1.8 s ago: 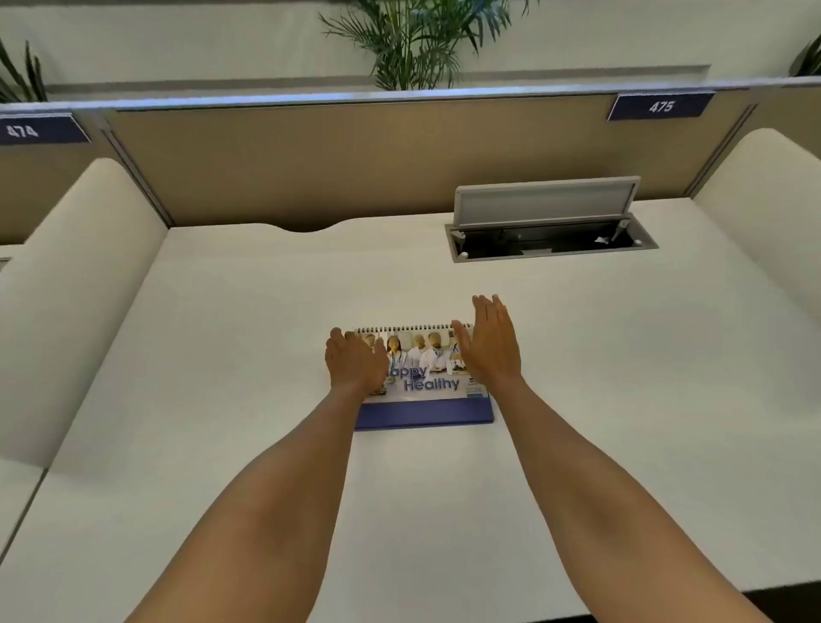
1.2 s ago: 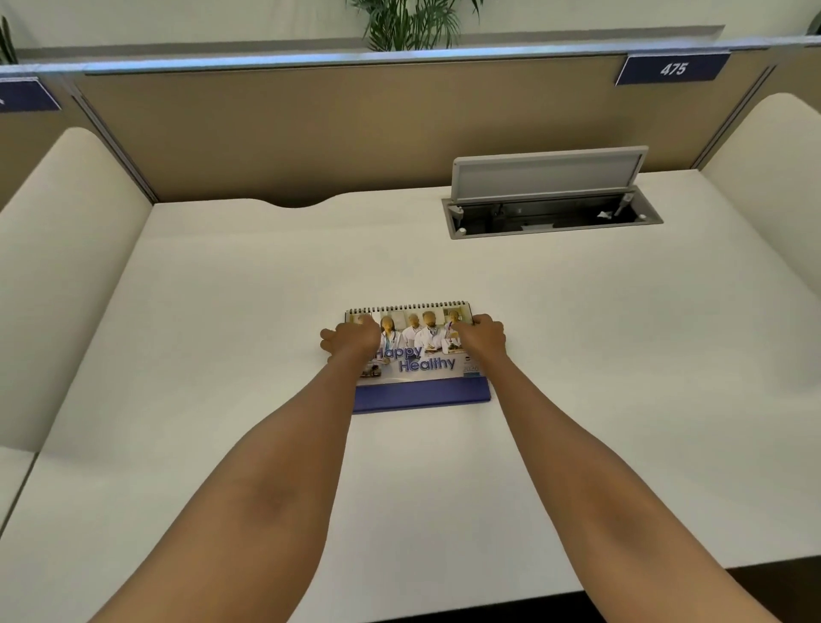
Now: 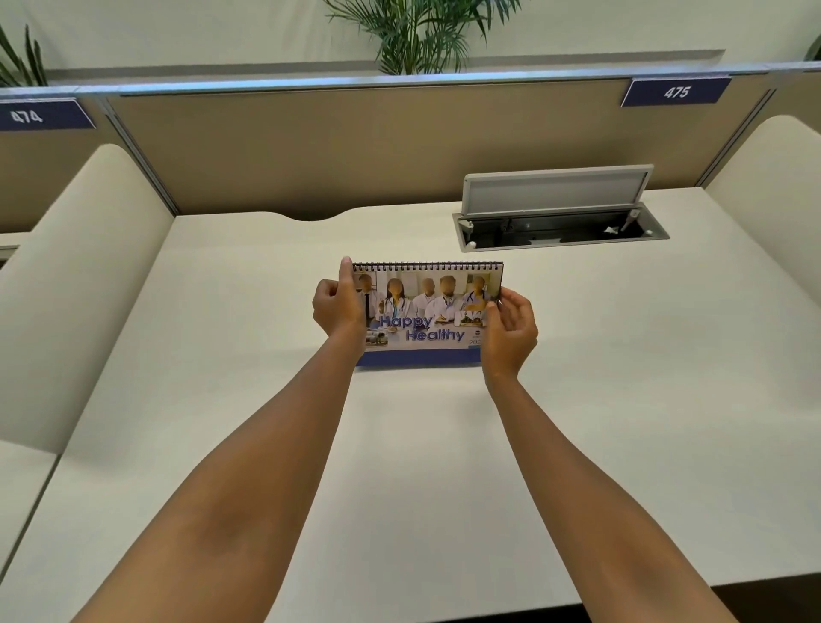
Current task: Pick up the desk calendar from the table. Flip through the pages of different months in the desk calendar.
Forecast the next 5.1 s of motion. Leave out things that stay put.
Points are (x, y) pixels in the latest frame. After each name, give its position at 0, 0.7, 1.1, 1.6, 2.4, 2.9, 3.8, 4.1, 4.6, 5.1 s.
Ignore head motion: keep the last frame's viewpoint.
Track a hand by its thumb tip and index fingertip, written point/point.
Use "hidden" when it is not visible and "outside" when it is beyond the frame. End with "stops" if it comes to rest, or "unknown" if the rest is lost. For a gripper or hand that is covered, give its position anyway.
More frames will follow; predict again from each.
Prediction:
spiral-bound desk calendar: (425, 315) (425, 323) (422, 323) (424, 328) (419, 326) (422, 325) (423, 326) stops
left hand: (342, 262)/(351, 290) (344, 277)/(359, 295) (345, 276)/(359, 294) (349, 276)/(347, 292) (336, 295)/(358, 289) (356, 278)/(360, 292) stops
right hand: (494, 301)/(502, 294) (473, 355)/(494, 328) (482, 348)/(491, 342) (491, 345)/(484, 347) (551, 252)/(489, 249) (513, 305)/(511, 297) (485, 350)/(496, 341) (493, 353)/(498, 354) (489, 350)/(501, 352) (497, 349)/(488, 345)

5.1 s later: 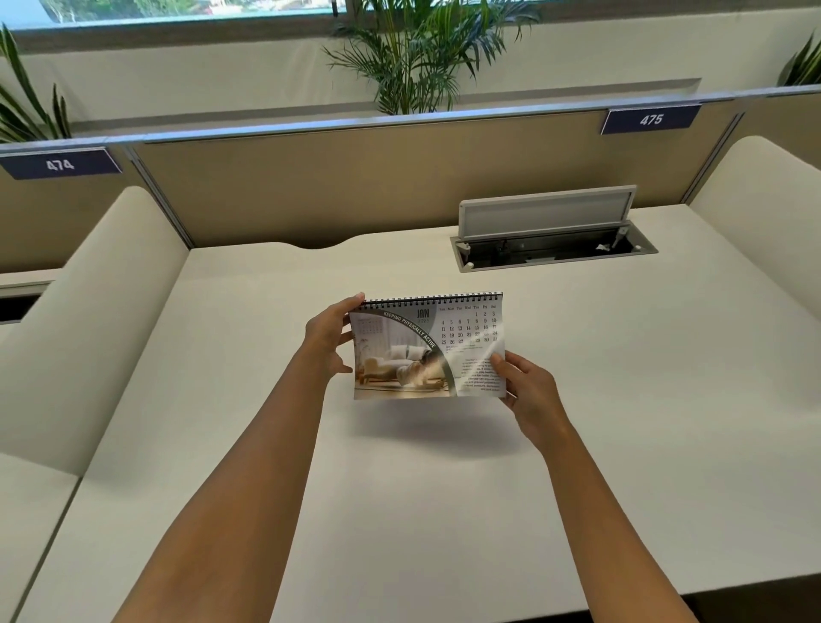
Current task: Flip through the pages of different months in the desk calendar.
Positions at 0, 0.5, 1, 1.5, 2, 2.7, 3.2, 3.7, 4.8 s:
left hand: (363, 293)/(365, 308) (329, 288)/(356, 311) (352, 294)/(365, 309) (355, 295)/(359, 316) (359, 295)/(360, 320) (343, 285)/(360, 308) (340, 314)/(357, 311) (356, 291)/(357, 310) (356, 292)/(355, 312)
right hand: (494, 356)/(486, 355) (541, 296)/(486, 302) (535, 274)/(483, 277) (469, 356)/(483, 329) (480, 348)/(493, 342) (489, 337)/(480, 335) (534, 248)/(486, 261) (496, 304)/(502, 304) (498, 353)/(500, 353)

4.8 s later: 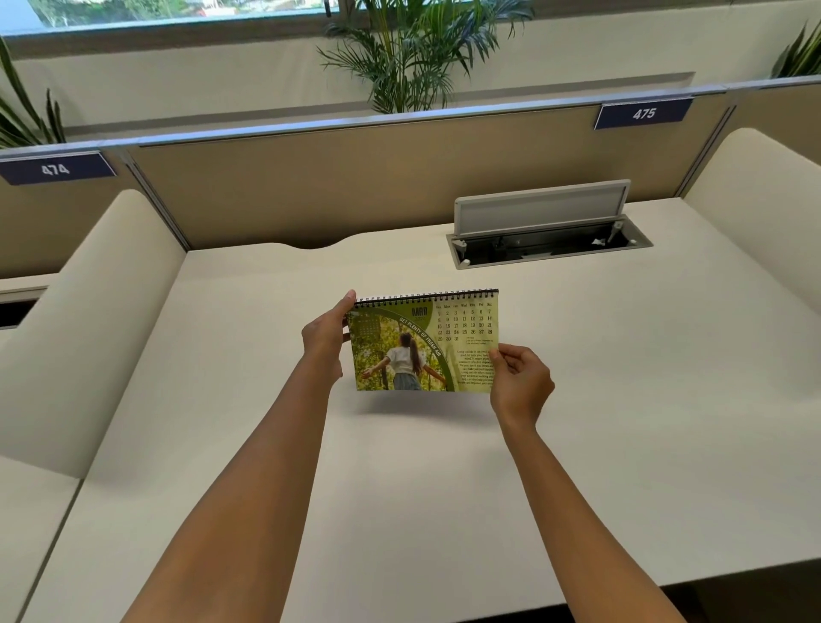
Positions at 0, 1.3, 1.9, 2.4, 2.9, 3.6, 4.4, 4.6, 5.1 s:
left hand: (354, 290)/(354, 311) (348, 296)/(359, 305) (355, 292)/(349, 314) (355, 290)/(339, 311) (356, 293)/(341, 298) (321, 274)/(359, 282) (362, 298)/(342, 298) stops
right hand: (496, 349)/(498, 349) (530, 258)/(476, 266) (477, 337)/(497, 329) (476, 343)/(492, 343) (501, 320)/(472, 343) (553, 276)/(470, 284) (497, 324)/(511, 320) (470, 345)/(493, 330) (479, 348)/(490, 342)

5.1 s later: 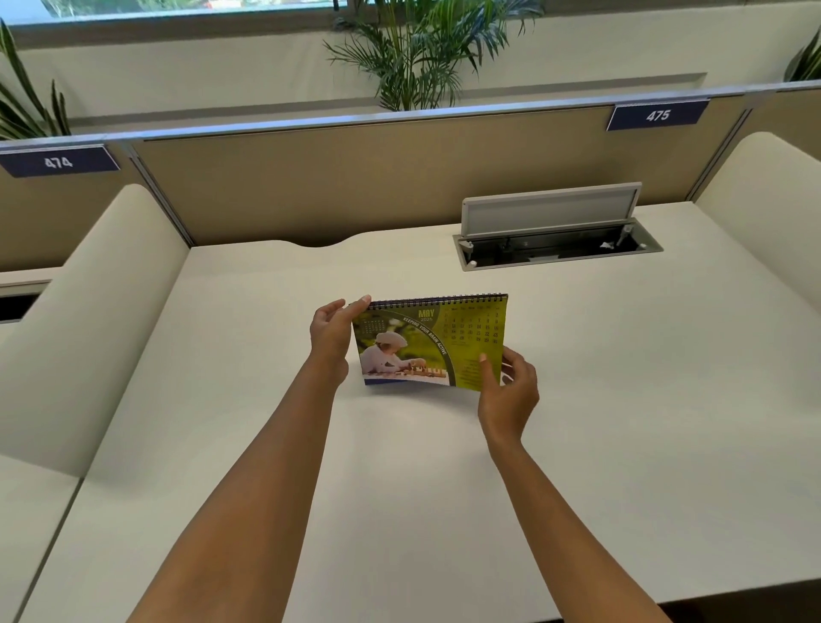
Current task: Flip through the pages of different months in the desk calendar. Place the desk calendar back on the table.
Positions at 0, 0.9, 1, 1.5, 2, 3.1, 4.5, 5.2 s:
spiral-bound desk calendar: (428, 340) (433, 344) (429, 341) (426, 341) (427, 339) (432, 340) (315, 335) (219, 344)
left hand: (368, 298)/(348, 304) (337, 286)/(370, 301) (334, 283)/(373, 304) (327, 284)/(372, 294) (367, 302)/(367, 308) (366, 294)/(357, 313) (210, 311)/(232, 312) (110, 317)/(137, 313)
right hand: (487, 354)/(498, 348) (553, 300)/(483, 322) (561, 289)/(488, 313) (556, 259)/(476, 270) (530, 272)/(493, 276) (504, 304)/(504, 299) (373, 317)/(385, 284) (271, 344)/(290, 302)

